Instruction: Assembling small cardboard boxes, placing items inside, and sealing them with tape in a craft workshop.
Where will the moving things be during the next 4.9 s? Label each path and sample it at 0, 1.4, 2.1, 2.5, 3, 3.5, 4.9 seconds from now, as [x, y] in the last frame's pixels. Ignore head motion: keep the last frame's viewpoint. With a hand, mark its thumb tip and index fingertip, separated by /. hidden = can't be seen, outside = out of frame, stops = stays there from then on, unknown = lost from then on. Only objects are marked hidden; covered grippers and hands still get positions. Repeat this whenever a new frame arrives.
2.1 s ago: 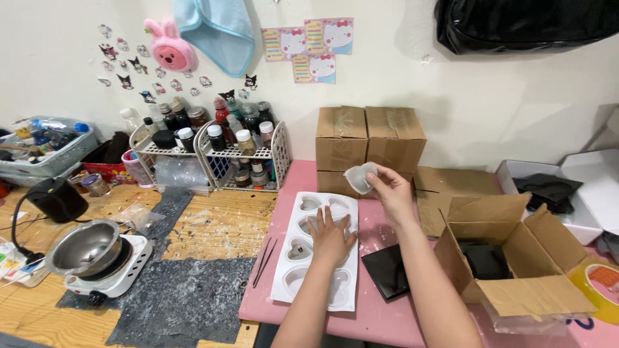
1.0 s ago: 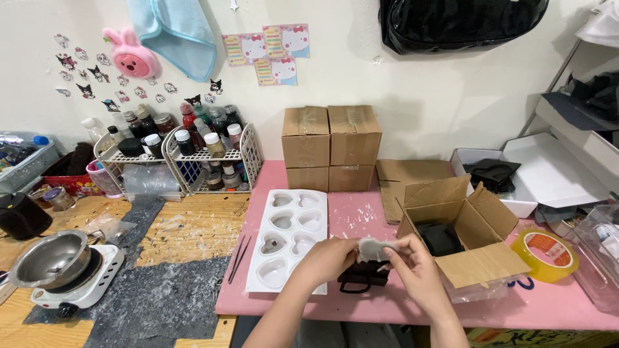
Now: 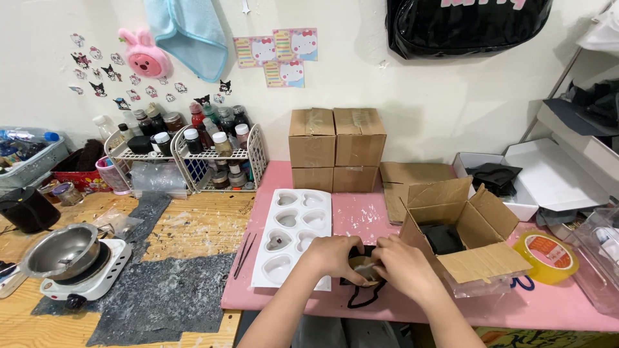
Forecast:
small black paper bag: [362, 271] [453, 229] [400, 242] [400, 242] [400, 242] [400, 242] hidden
brown cardboard box: [457, 237] [460, 242] [402, 252] [394, 253] [393, 250] [393, 252] [386, 258]
left hand: [362, 289]/[355, 254] [429, 246]/[416, 252] [365, 255]/[364, 260] [361, 265]/[370, 247] [349, 265]/[372, 254] [382, 218]/[371, 198] [380, 238]/[364, 215]
right hand: [378, 272]/[375, 261] [463, 214]/[466, 196] [417, 244]/[415, 211] [439, 323]/[429, 249] [420, 268]/[420, 261] [423, 270]/[422, 263] [412, 250]/[404, 227]

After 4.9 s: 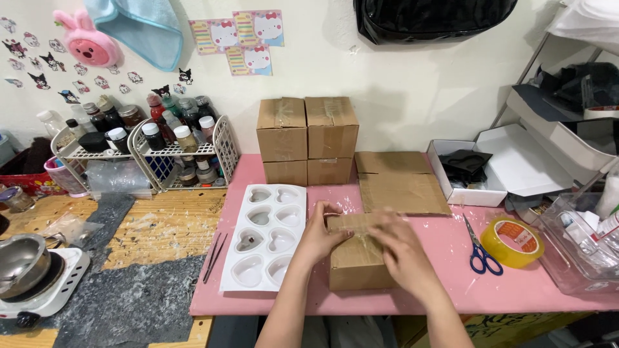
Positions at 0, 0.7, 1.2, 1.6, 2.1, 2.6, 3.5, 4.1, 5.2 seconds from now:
brown cardboard box: [362, 251] [365, 249] [367, 249] [365, 247] [366, 247] [369, 255] [370, 254] [364, 255] [372, 163]
brown cardboard box: [400, 183] [400, 183] [400, 183] [400, 183] [400, 183] [400, 183] [401, 180] [420, 165] [457, 136]
left hand: [353, 233]/[337, 211] [322, 215]/[334, 210] [324, 227]/[322, 216] [330, 239]/[320, 232] [337, 231]/[330, 244] [351, 230]/[331, 241] [364, 225]/[337, 220] [343, 215]/[330, 228] [359, 171]/[375, 186]
right hand: [385, 245]/[376, 222] [356, 258]/[357, 226] [352, 257]/[350, 227] [349, 258]/[349, 230] [347, 258]/[347, 235] [387, 237]/[390, 219] [412, 197]/[403, 202] [423, 188]/[419, 184] [453, 189]/[454, 182]

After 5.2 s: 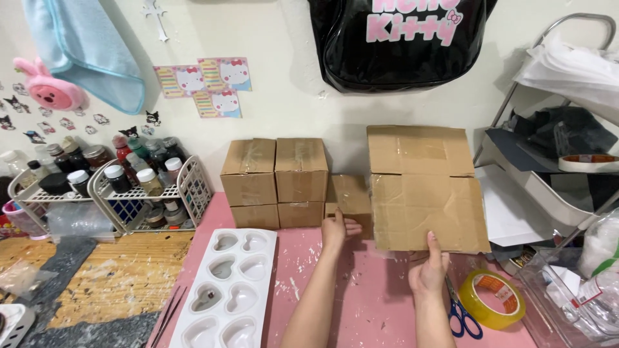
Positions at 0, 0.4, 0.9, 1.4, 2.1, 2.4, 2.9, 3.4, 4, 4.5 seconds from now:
brown cardboard box: [349, 203] [348, 193] [335, 189] [305, 179] stops
brown cardboard box: [426, 189] [419, 191] [373, 213] [343, 226] [325, 221] [330, 232] [332, 242] [339, 249] [341, 258] [333, 251]
left hand: [339, 208]/[356, 223] [337, 200]/[355, 212] [295, 213]/[282, 193] [299, 221]/[304, 206] [311, 224]/[303, 206] [309, 224]/[307, 214] [311, 226]/[307, 209] [322, 237]/[325, 220] [320, 238]/[327, 221] [306, 221]/[312, 213]
right hand: [433, 234]/[434, 225] [430, 235]/[431, 224] [411, 240]/[410, 229] [369, 255]/[376, 235] [363, 259]/[373, 226] [371, 255]/[372, 246] [383, 244]/[380, 238] [392, 237]/[386, 229] [390, 257]/[388, 242] [377, 255]/[397, 231]

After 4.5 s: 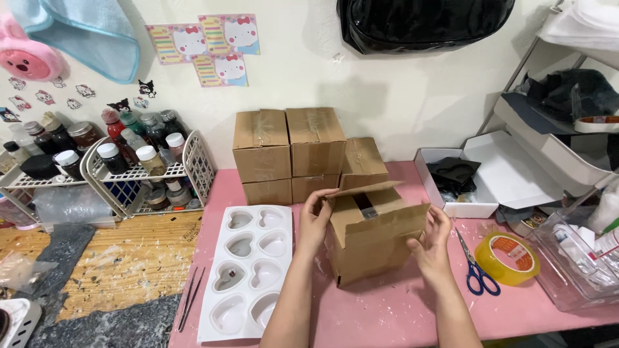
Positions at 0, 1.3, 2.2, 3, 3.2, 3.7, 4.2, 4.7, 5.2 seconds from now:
brown cardboard box: [375, 232] [401, 264] [393, 276] [388, 273] [389, 272] [382, 271] [384, 272] [387, 274] [393, 273]
left hand: [331, 201]/[336, 191] [369, 224]/[365, 214] [368, 241]/[384, 248] [381, 252]/[370, 238] [379, 249]/[371, 228] [372, 243]/[376, 226] [365, 235]/[368, 221] [382, 254]/[367, 229] [378, 244]/[373, 226]
right hand: [412, 234]/[431, 208] [424, 299]/[439, 288] [420, 265]/[422, 257] [414, 263]/[419, 240] [411, 265]/[405, 245] [401, 259]/[394, 251] [392, 259]/[382, 249] [398, 250]/[402, 217] [416, 244]/[406, 221]

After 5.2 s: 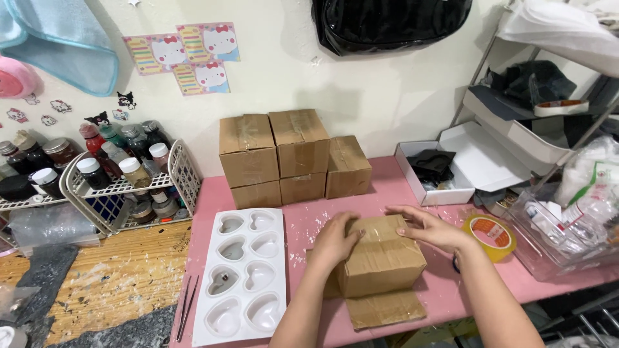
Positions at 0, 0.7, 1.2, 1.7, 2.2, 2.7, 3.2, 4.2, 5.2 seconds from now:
brown cardboard box: [378, 261] [367, 244] [369, 245] [359, 250] [371, 252] [368, 246] [385, 246] [366, 216] [411, 209]
small black paper bag: [431, 164] [431, 164] [431, 164] [431, 164] [431, 164] [431, 164] [431, 164] [426, 167] [321, 255]
left hand: [363, 235]/[357, 219] [340, 289]/[334, 249] [336, 269]/[331, 248] [375, 281]/[345, 272] [342, 294]/[343, 286] [346, 267]/[340, 249] [347, 263]/[352, 247] [333, 234]/[313, 219] [290, 285]/[280, 260]
right hand: [397, 232]/[387, 212] [413, 298]/[413, 270] [409, 274]/[403, 250] [406, 269]/[395, 260] [397, 245]/[390, 207] [397, 230]/[401, 235] [354, 273]/[353, 269] [428, 176]/[433, 169] [361, 239]/[354, 231]

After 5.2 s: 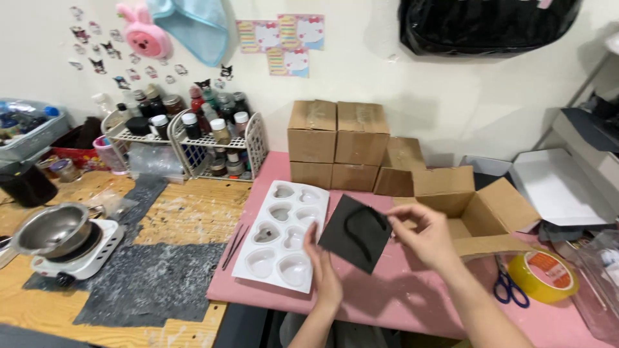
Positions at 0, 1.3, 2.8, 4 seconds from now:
small black paper bag: [355, 233] [351, 253] [351, 253] [369, 256]
gray heart-shaped piece: [266, 233] [263, 230] [274, 215] [413, 262]
left hand: [321, 246]/[317, 225] [258, 220]/[254, 226] [256, 226]/[251, 233] [370, 285]/[374, 231]
right hand: [393, 221]/[389, 214] [272, 222]/[272, 216] [278, 214]/[277, 209] [426, 266]/[426, 262]

